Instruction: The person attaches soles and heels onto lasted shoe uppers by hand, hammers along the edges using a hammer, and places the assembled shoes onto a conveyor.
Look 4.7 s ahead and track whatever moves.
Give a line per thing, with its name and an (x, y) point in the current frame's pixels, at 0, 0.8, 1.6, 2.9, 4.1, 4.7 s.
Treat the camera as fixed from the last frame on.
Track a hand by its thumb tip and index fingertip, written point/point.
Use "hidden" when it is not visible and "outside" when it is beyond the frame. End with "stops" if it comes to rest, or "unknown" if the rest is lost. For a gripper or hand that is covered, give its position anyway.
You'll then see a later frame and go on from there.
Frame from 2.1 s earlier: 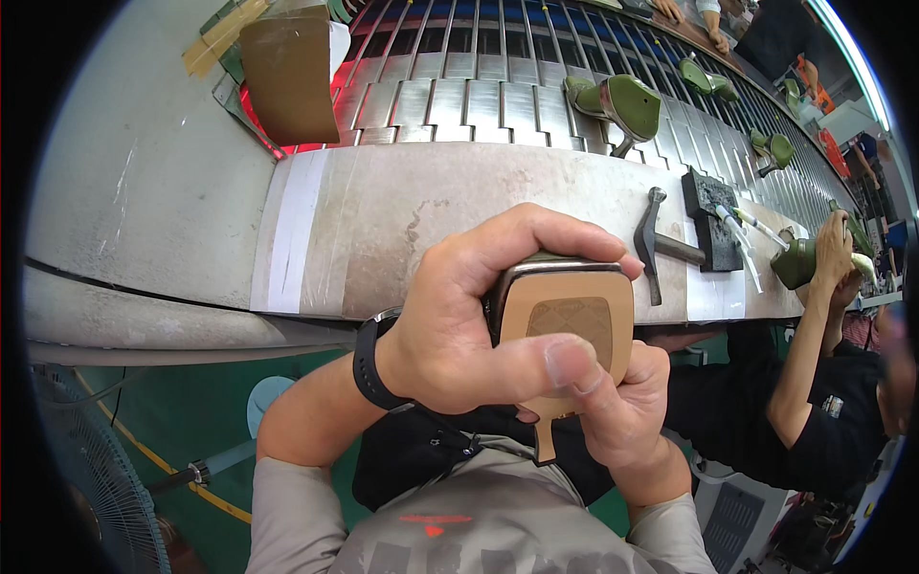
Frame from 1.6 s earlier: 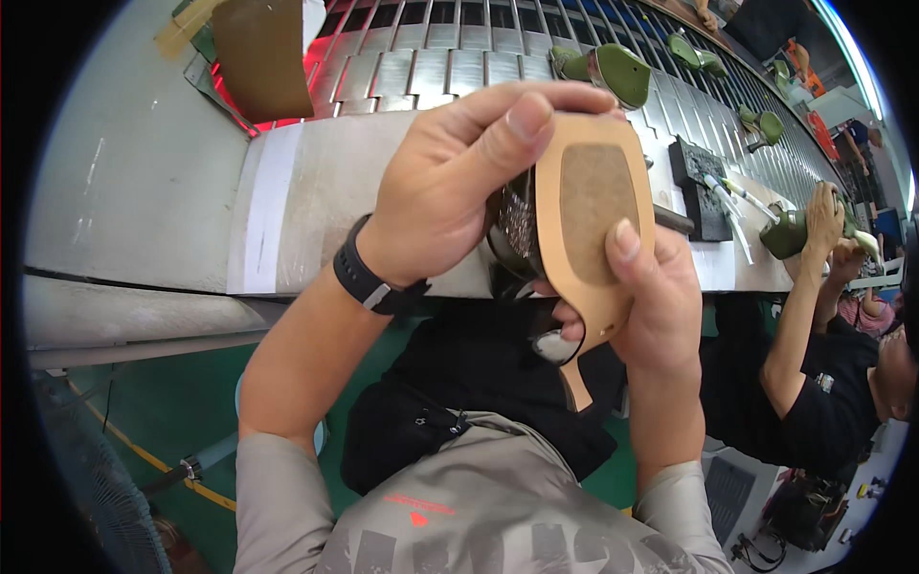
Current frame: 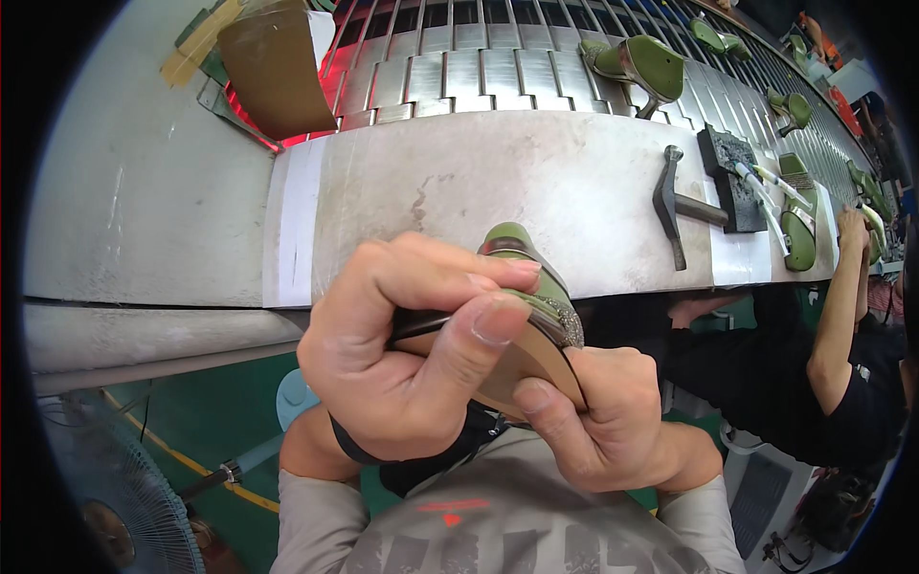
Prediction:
silver high-heeled shoe on green last: (528, 327) (449, 297) (448, 291) (542, 275) (534, 255) (544, 235)
left hand: (515, 318)/(468, 283) (353, 227)/(349, 226) (348, 232)/(347, 230) (480, 144)/(548, 194) (480, 89)/(545, 152) (524, 104)/(565, 146)
right hand: (504, 393)/(531, 394) (482, 345)/(506, 341) (479, 338)/(520, 333) (591, 299)/(605, 241) (546, 212)/(548, 186) (547, 212)/(571, 191)

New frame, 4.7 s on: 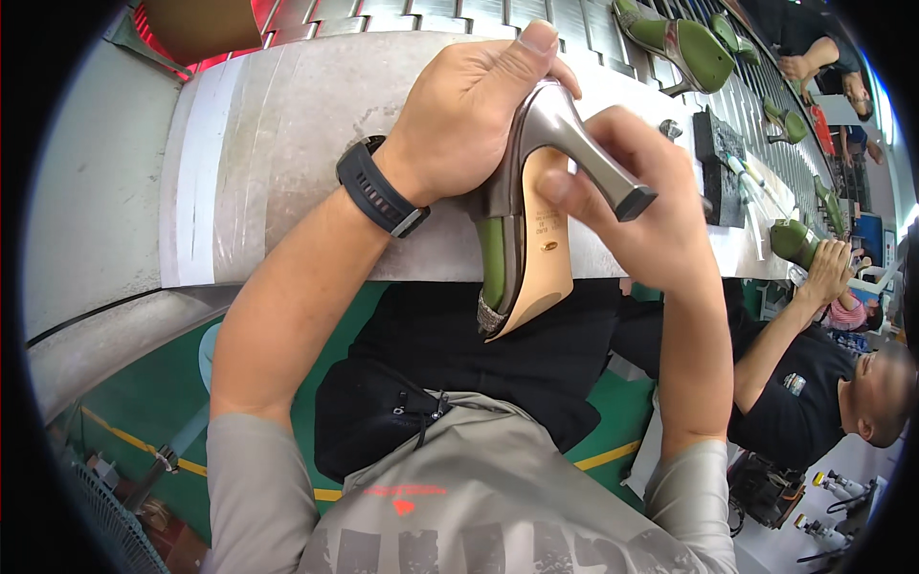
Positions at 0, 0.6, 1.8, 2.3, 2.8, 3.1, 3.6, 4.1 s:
silver high-heeled shoe on green last: (528, 208) (463, 223) (537, 460) (522, 445) (523, 415) stops
left hand: (546, 29)/(572, 96) (408, 68)/(461, 93) (630, 366)/(596, 395) (584, 308)/(572, 354) (574, 319)/(567, 326) (598, 349)/(563, 326) (600, 316)/(554, 318) (597, 322)/(557, 321)
right hand: (540, 180)/(569, 154) (527, 276)/(523, 222) outside/(576, 523) (602, 529)/(577, 475) (536, 396)/(527, 367) (534, 402)/(527, 376) (533, 386)/(526, 357) (547, 412)/(517, 366)

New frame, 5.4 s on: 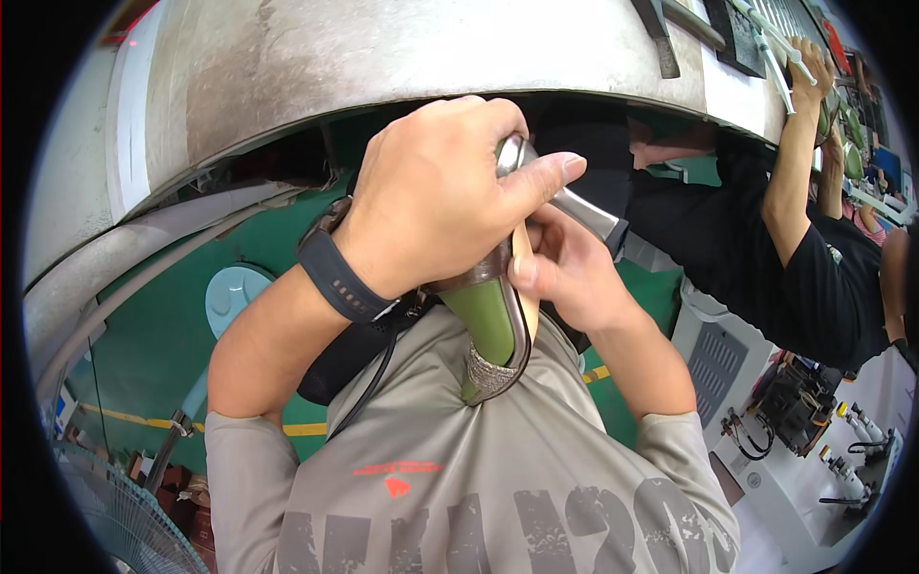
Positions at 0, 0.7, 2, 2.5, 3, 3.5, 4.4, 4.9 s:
silver high-heeled shoe on green last: (500, 280) (364, 62) outside outside outside outside stops
dark cobbler's hammer: (662, 14) (662, 14) (662, 14) (662, 14) (662, 14) (639, 20) outside outside
left hand: (553, 169)/(508, 136) (360, 137)/(286, 31) outside (389, 0)/outside outside (495, 8)/outside (483, 16)/outside (477, 13)/outside
right hand: (501, 258)/(483, 199) (412, 86)/outside outside outside outside (675, 22)/outside outside outside

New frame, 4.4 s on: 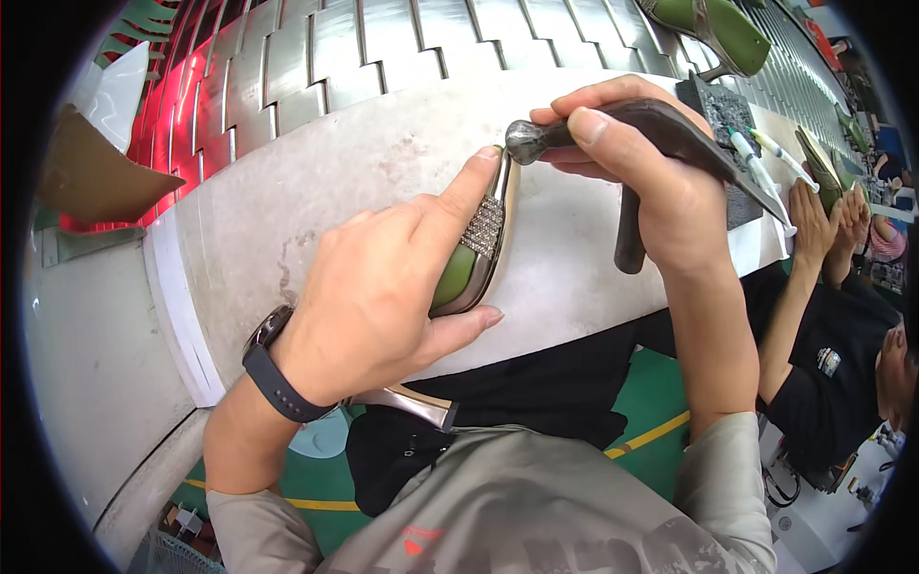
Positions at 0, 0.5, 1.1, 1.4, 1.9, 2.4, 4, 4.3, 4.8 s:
silver high-heeled shoe on green last: (452, 273) (448, 285) (460, 286) (455, 285) (415, 301) (418, 293) (312, 429) (428, 426) (381, 457)
dark cobbler's hammer: (649, 141) (643, 243) (578, 375) (508, 421) (505, 423) (480, 431) (631, 224) (690, 547) (697, 560)
left hand: (468, 305)/(490, 144) (463, 302)/(487, 142) (459, 303)/(478, 156) (454, 301)/(480, 142) (431, 283)/(418, 221) (435, 272)/(428, 216) (406, 455)/(219, 173) (517, 433)/(522, 351) (513, 448)/(551, 482)
right hand: (574, 115)/(560, 105) (564, 252)/(555, 207) (517, 349)/(523, 299) (460, 377)/(475, 355) (459, 382)/(460, 358) (428, 402)/(418, 372) (603, 196)/(581, 172) outside/(688, 562) outside/(662, 554)

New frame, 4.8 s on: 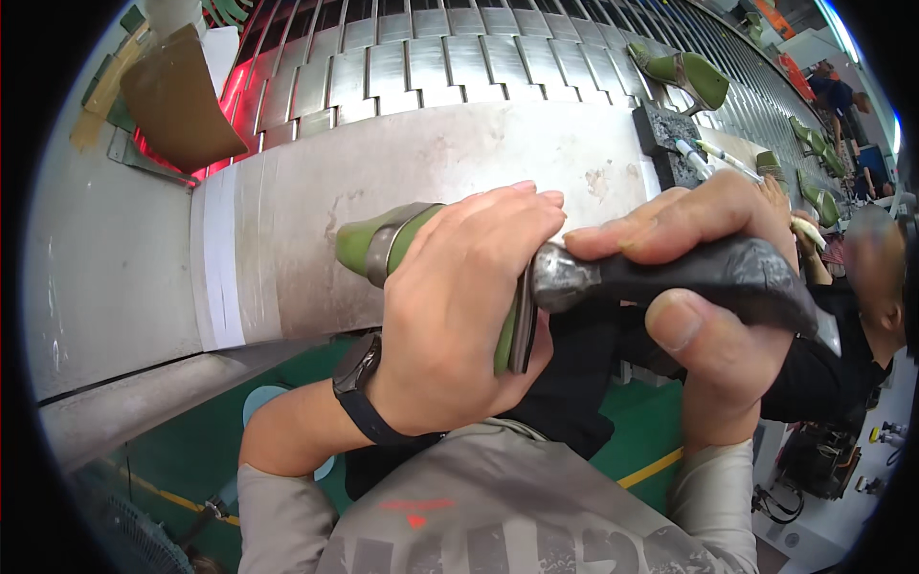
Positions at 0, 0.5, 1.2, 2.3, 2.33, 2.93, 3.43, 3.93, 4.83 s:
silver high-heeled shoe on green last: (431, 265) (391, 235) (389, 232) (383, 242) (383, 242) (378, 237) (382, 236) (383, 231) (384, 244)
dark cobbler's hammer: (689, 280) (542, 351) (524, 339) (504, 192) (494, 179) (527, 323) (626, 298) (529, 171) (397, 128)
left hand: (525, 298)/(555, 209) (471, 297)/(424, 236) (446, 288)/(425, 257) (451, 299)/(445, 272) (450, 297)/(443, 271) (436, 278)/(430, 251) (475, 302)/(422, 248) (476, 307)/(421, 251) (456, 309)/(440, 272)
right hand: (646, 324)/(644, 236) (511, 352)/(510, 321) (488, 363)/(486, 314) (487, 226)/(481, 206) (477, 201)/(477, 194) (496, 345)/(488, 299) (631, 313)/(634, 254) (539, 114)/(514, 140) (387, 88)/(392, 122)

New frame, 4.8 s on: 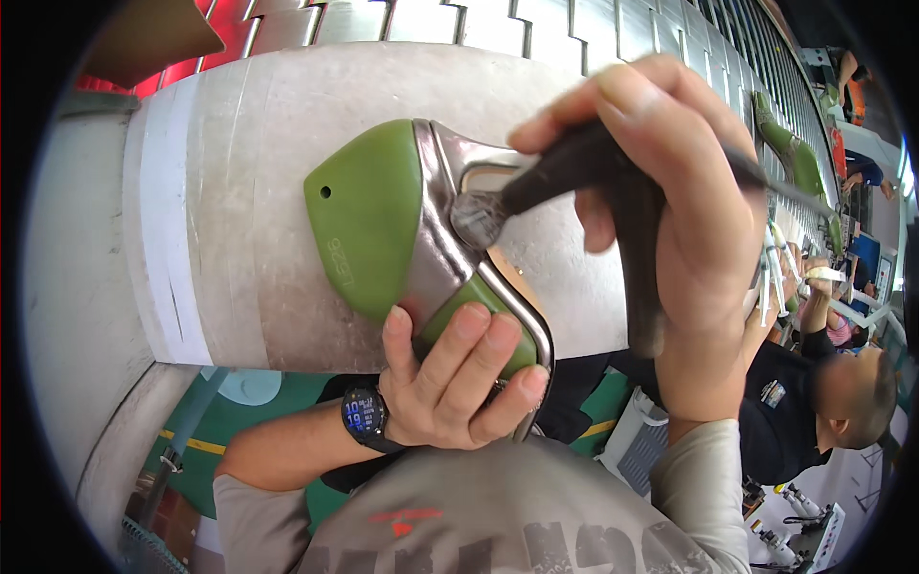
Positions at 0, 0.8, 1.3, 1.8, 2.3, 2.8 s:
silver high-heeled shoe on green last: (438, 258) (452, 254) (451, 254) (460, 255) (291, 284) (729, 108)
dark cobbler's hammer: (617, 172) (689, 315) (693, 268) (746, 426) (697, 313) (697, 313)
left hand: (522, 373)/(539, 361) (519, 343)/(542, 335) (521, 343)/(542, 338) (544, 364)/(544, 329) (169, 459)/(140, 307) (411, 395)/(419, 351)
right hand: (632, 71)/(573, 117) (750, 280)/(686, 255) (746, 187)/(668, 190) (804, 454)/(794, 425) (661, 344)/(692, 292) (799, 168)/(756, 96)

